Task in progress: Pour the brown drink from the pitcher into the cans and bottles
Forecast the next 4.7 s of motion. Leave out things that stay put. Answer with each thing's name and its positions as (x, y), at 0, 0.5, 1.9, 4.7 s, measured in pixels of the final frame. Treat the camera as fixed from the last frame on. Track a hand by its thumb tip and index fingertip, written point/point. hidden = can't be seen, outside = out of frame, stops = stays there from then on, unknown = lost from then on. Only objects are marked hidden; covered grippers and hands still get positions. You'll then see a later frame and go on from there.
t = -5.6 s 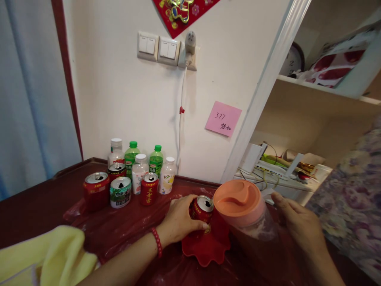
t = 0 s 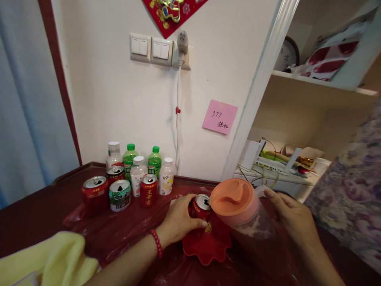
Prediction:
clear pitcher with orange lid: (246, 224) (246, 224) (252, 210) (267, 215)
right hand: (264, 188)/(269, 208) (264, 189)/(269, 208) (297, 191)/(290, 211) (373, 207)/(346, 209)

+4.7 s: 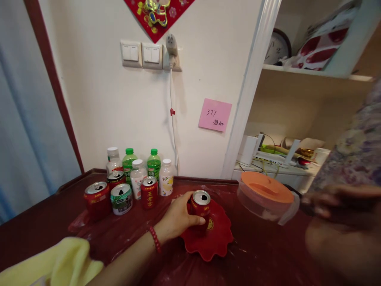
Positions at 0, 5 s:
red can with gold lettering: (200, 208) (319, 230)
red can with gold lettering: (149, 193) (161, 187)
left hand: (205, 224)/(202, 195) (158, 190)/(162, 169)

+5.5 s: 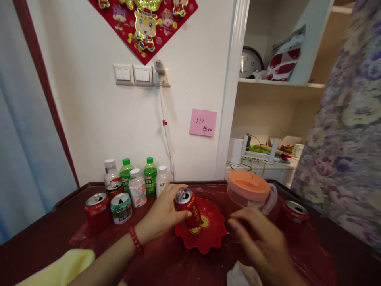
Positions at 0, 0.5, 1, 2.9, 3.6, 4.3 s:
clear pitcher with orange lid: (246, 201) (246, 201) (247, 199) (245, 202) (239, 205) (233, 208)
red can with gold lettering: (189, 209) (195, 214) (195, 210) (189, 217) (192, 212) (196, 212)
left hand: (189, 212)/(189, 188) (199, 220)/(197, 195) (197, 214)/(191, 191) (175, 218)/(184, 198) (192, 223)/(191, 198) (197, 227)/(194, 199)
right hand: (232, 224)/(229, 225) (286, 178)/(283, 181) (274, 182)/(263, 186) (274, 190)/(267, 197) (269, 185)/(269, 197) (262, 181)/(267, 197)

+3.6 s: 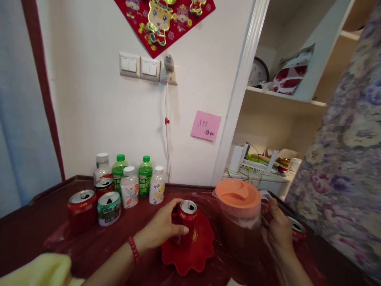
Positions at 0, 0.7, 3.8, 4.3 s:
left hand: (186, 233)/(187, 204) (190, 237)/(190, 205) (192, 243)/(190, 210) (192, 243)/(190, 211)

